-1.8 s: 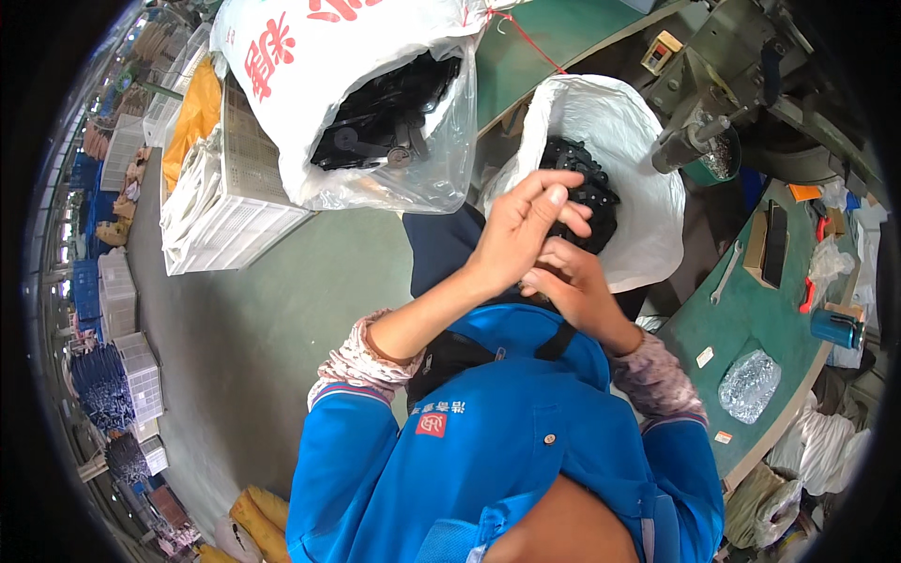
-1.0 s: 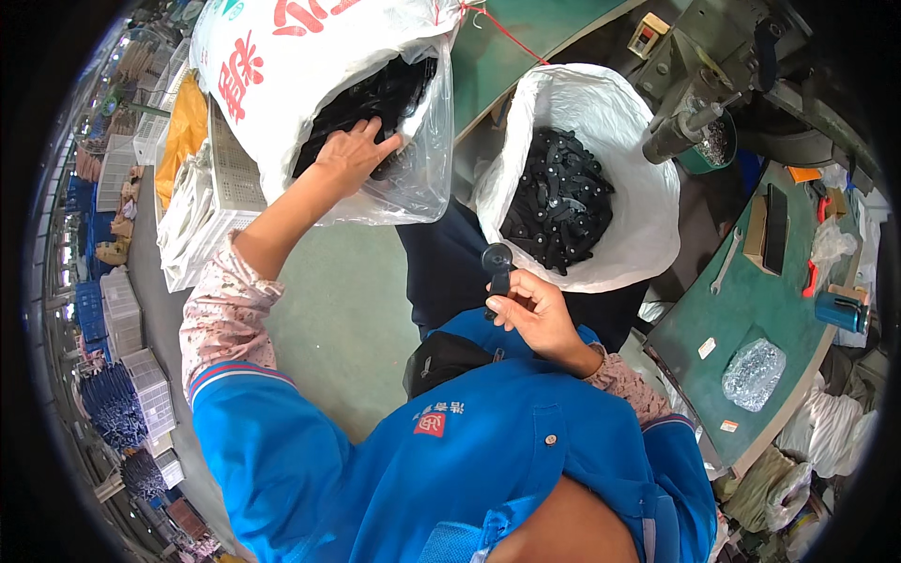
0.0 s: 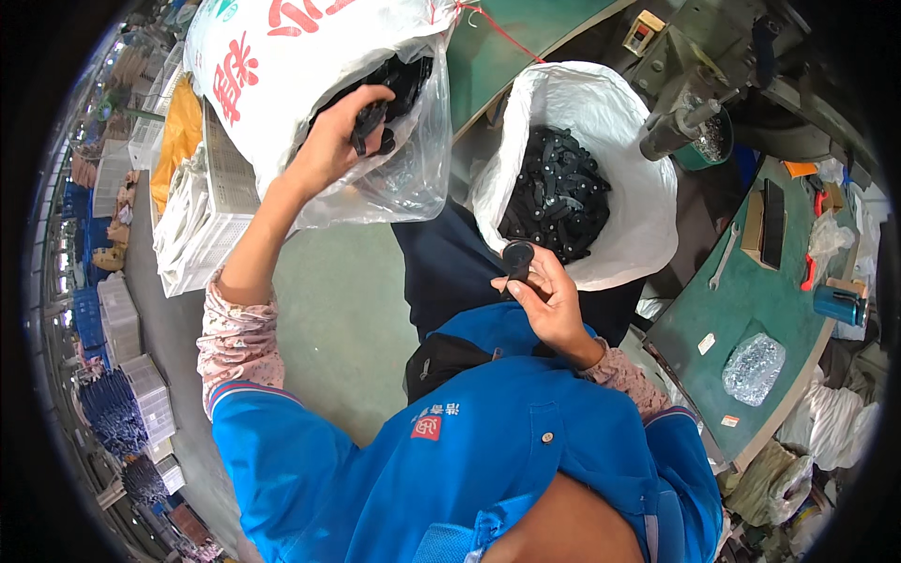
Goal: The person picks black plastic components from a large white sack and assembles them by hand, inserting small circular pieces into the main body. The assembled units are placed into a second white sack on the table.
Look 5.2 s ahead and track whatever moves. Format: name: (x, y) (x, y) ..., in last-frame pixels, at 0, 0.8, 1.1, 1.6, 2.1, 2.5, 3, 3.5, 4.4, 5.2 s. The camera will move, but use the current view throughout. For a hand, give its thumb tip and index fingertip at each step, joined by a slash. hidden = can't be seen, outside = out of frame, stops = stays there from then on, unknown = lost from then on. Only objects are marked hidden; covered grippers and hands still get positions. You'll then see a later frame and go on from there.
black hinged plastic part: (520, 266) (584, 205) (677, 193) (704, 91) (700, 78) hidden hidden hidden hidden hidden
bunch of black plastic parts: (372, 127) (507, 111) (523, 111) (566, 137) (569, 169) (557, 218) (569, 213) (581, 244) (568, 209) (558, 163)
black hinged plastic part: hidden hidden hidden hidden (635, 164) (630, 208) (721, 92) (698, 100) hidden hidden
black hinged plastic part: hidden hidden hidden hidden hidden hidden hidden (633, 218) (715, 86) (701, 91)
left hand: (375, 128)/(386, 97) (531, 98)/(517, 74) (535, 103)/(529, 80) (570, 123)/(584, 115) (593, 154)/(596, 154) (570, 153)/(617, 185) (598, 196)/(605, 199) (624, 230)/(635, 229) (583, 146)/(600, 165) (565, 115)/(612, 117)
right hand: (512, 282)/(510, 256) (596, 214)/(582, 182) (685, 202)/(683, 177) (721, 103)/(709, 83) (640, 185)/(640, 174) (649, 231)/(656, 193) (744, 73)/(731, 73) (657, 182)/(635, 174) (731, 80)/(718, 77) (617, 217)/(621, 213)

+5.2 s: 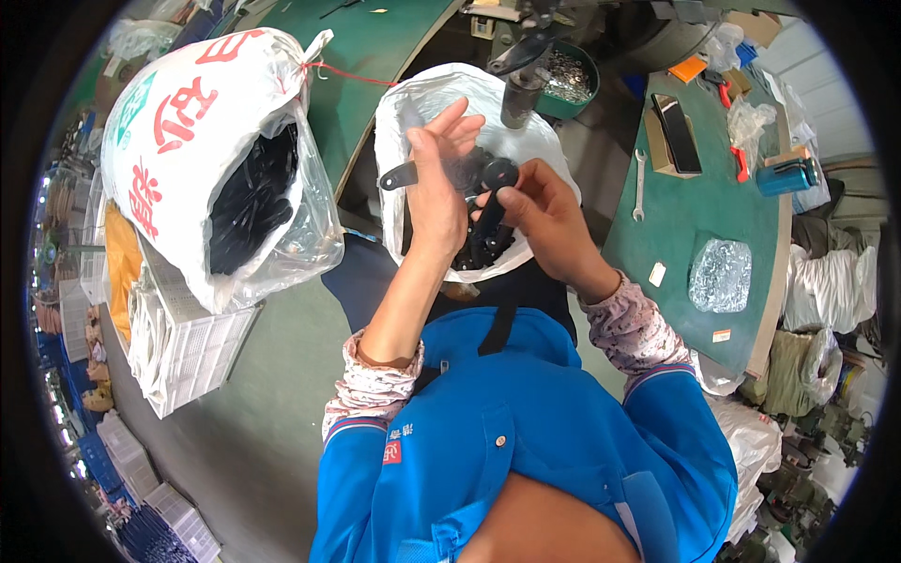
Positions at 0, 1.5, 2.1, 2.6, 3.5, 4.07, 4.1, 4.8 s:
black hinged plastic part: (496, 180) (545, 41) hidden hidden hidden hidden hidden hidden
black hinged plastic part: hidden hidden hidden hidden (311, 171) (330, 177) (330, 176) (382, 178)
left hand: (405, 128)/(462, 108) (250, 263)/(241, 220) (258, 204)/(262, 171) (266, 226)/(271, 207) (263, 215)/(269, 186) (270, 215)/(275, 199) (270, 215)/(277, 198) (250, 205)/(270, 172)
right hand: (500, 195)/(504, 190) (574, 57)/(563, 61) (412, 220)/(406, 198) (316, 197)/(313, 183) (327, 179)/(328, 176) (329, 156)/(321, 176) (330, 154)/(322, 174) (384, 174)/(374, 166)

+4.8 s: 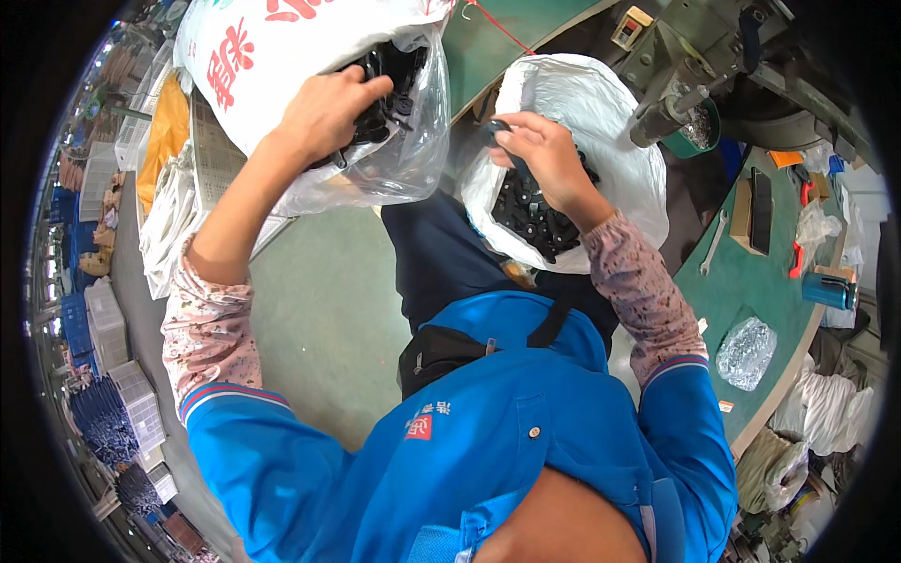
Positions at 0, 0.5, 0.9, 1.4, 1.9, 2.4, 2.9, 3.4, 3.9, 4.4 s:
black hinged plastic part: (501, 137) (583, 166) (718, 133) (707, 91) (682, 65) hidden hidden hidden hidden hidden
bunch of black plastic parts: (366, 110) (377, 99) (534, 106) (586, 149) (567, 192) (568, 206) (576, 207) (570, 244) (571, 231) (574, 204)
black hinged plastic part: hidden hidden hidden hidden (670, 219) (662, 195) (713, 73) (686, 82) hidden hidden
black hinged plastic part: hidden hidden hidden hidden hidden hidden hidden (630, 157) (638, 207) (708, 100)
left hand: (349, 108)/(385, 83) (377, 105)/(389, 66) (540, 122)/(543, 81) (585, 162)/(596, 125) (583, 192)/(603, 166) (582, 189)/(601, 178) (590, 204)/(602, 177) (594, 231)/(605, 209) (587, 240)/(607, 205) (582, 185)/(583, 160)
right hand: (504, 133)/(493, 122) (596, 168)/(590, 147) (724, 141)/(717, 112) (709, 87)/(695, 77) (671, 225)/(655, 204) (664, 201)/(661, 174) (718, 60)/(704, 58) (641, 169)/(625, 151) (654, 202)/(622, 184) (725, 104)/(709, 82)

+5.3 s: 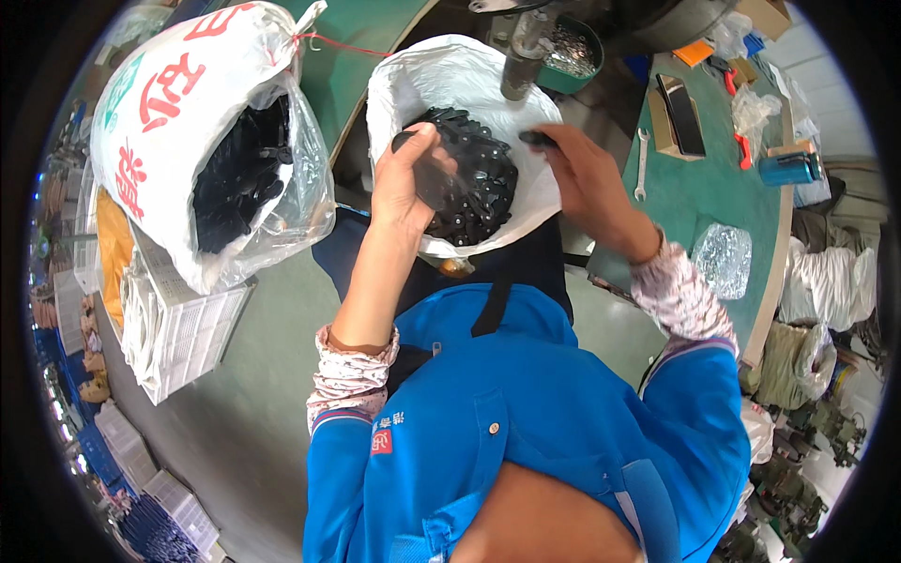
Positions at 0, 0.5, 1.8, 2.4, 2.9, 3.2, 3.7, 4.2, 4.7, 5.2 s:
bunch of black plastic parts: (429, 169) (452, 159) (492, 176) (493, 174) hidden hidden hidden hidden hidden hidden
black hinged plastic part: (536, 139) (554, 81) hidden hidden hidden hidden hidden hidden hidden hidden
black hinged plastic part: hidden hidden (500, 166) (535, 0) (525, 5) (525, 5) hidden hidden hidden hidden
black hinged plastic part: hidden hidden hidden hidden (525, 182) (548, 175) (539, 206) (513, 219) (516, 222) (508, 222)
bunch of black plastic parts: hidden hidden hidden hidden hidden hidden hidden (265, 152) (279, 165) (278, 158)
left hand: (431, 130)/(429, 129) (432, 130)/(433, 133) (518, 181)/(471, 119) (496, 168)/(497, 141) (502, 178)/(502, 163) (281, 191)/(289, 136) (268, 185)/(282, 137) (268, 187)/(280, 154) (274, 181)/(277, 163) (272, 178)/(274, 148)
right hand: (541, 173)/(529, 131) (568, 96)/(561, 68) (515, 167)/(500, 146) outside (509, 197)/(496, 182) (530, 190)/(514, 173) (522, 217)/(507, 203) (502, 229)/(486, 220) stops

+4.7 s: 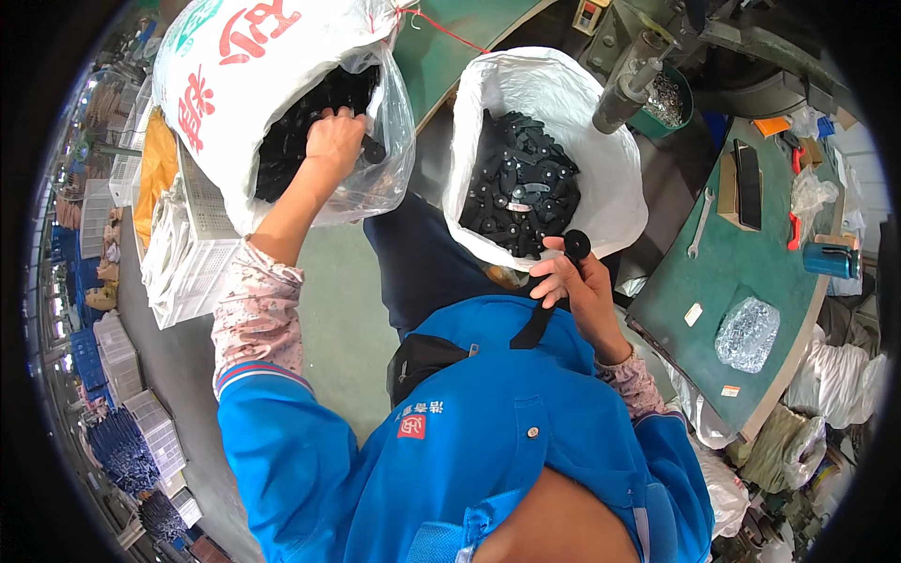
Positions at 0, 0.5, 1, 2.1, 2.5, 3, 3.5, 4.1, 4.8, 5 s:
black hinged plastic part: (576, 249) (569, 247) (573, 241) (623, 163) (608, 167) (661, 55) (636, 36) hidden hidden hidden
bunch of black plastic parts: (352, 129) (356, 122) (346, 109) (507, 172) (549, 211) (509, 156) (507, 169) (550, 184) (540, 155) (537, 154)
black hinged plastic part: hidden hidden hidden hidden hidden hidden hidden (606, 168) (654, 46) (646, 60)
left hand: (343, 144)/(351, 127) (345, 141)/(354, 112) (351, 107)/(347, 92) (498, 172)/(534, 142) (556, 239)/(577, 191) (521, 164)/(540, 138) (500, 136)/(548, 134) (571, 200)/(570, 167) (557, 155)/(552, 132) (549, 143)/(545, 126)
right hand: (563, 256)/(548, 242) (557, 255)/(541, 240) (572, 243)/(549, 224) (643, 156)/(609, 138) (621, 160)/(598, 148) (693, 32)/(672, 36) (633, 142)/(624, 103) (624, 173)/(610, 154) (681, 21)/(660, 28) (666, 66)/(652, 56)

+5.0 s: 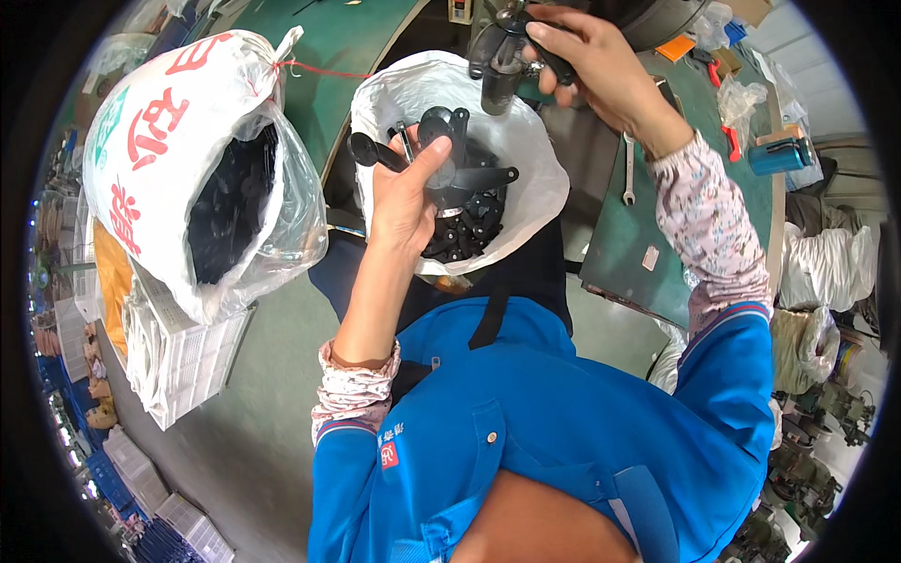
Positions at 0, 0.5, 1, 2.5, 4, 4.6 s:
bunch of black plastic parts: (436, 158) (427, 159) (425, 159) (443, 191) (437, 186) (450, 182)
black hinged plastic part: hidden hidden hidden hidden (494, 210) (517, 9)
left hand: (443, 144)/(437, 129) (440, 145)/(434, 136) (440, 147)/(449, 139) (456, 175)/(474, 161) (449, 156)/(489, 163) (483, 174)/(515, 179)
right hand: (530, 26)/(520, 22) (503, 211)/(477, 148) (526, 204)/(485, 183) (521, 155)/(492, 139) (502, 227)/(477, 191) outside

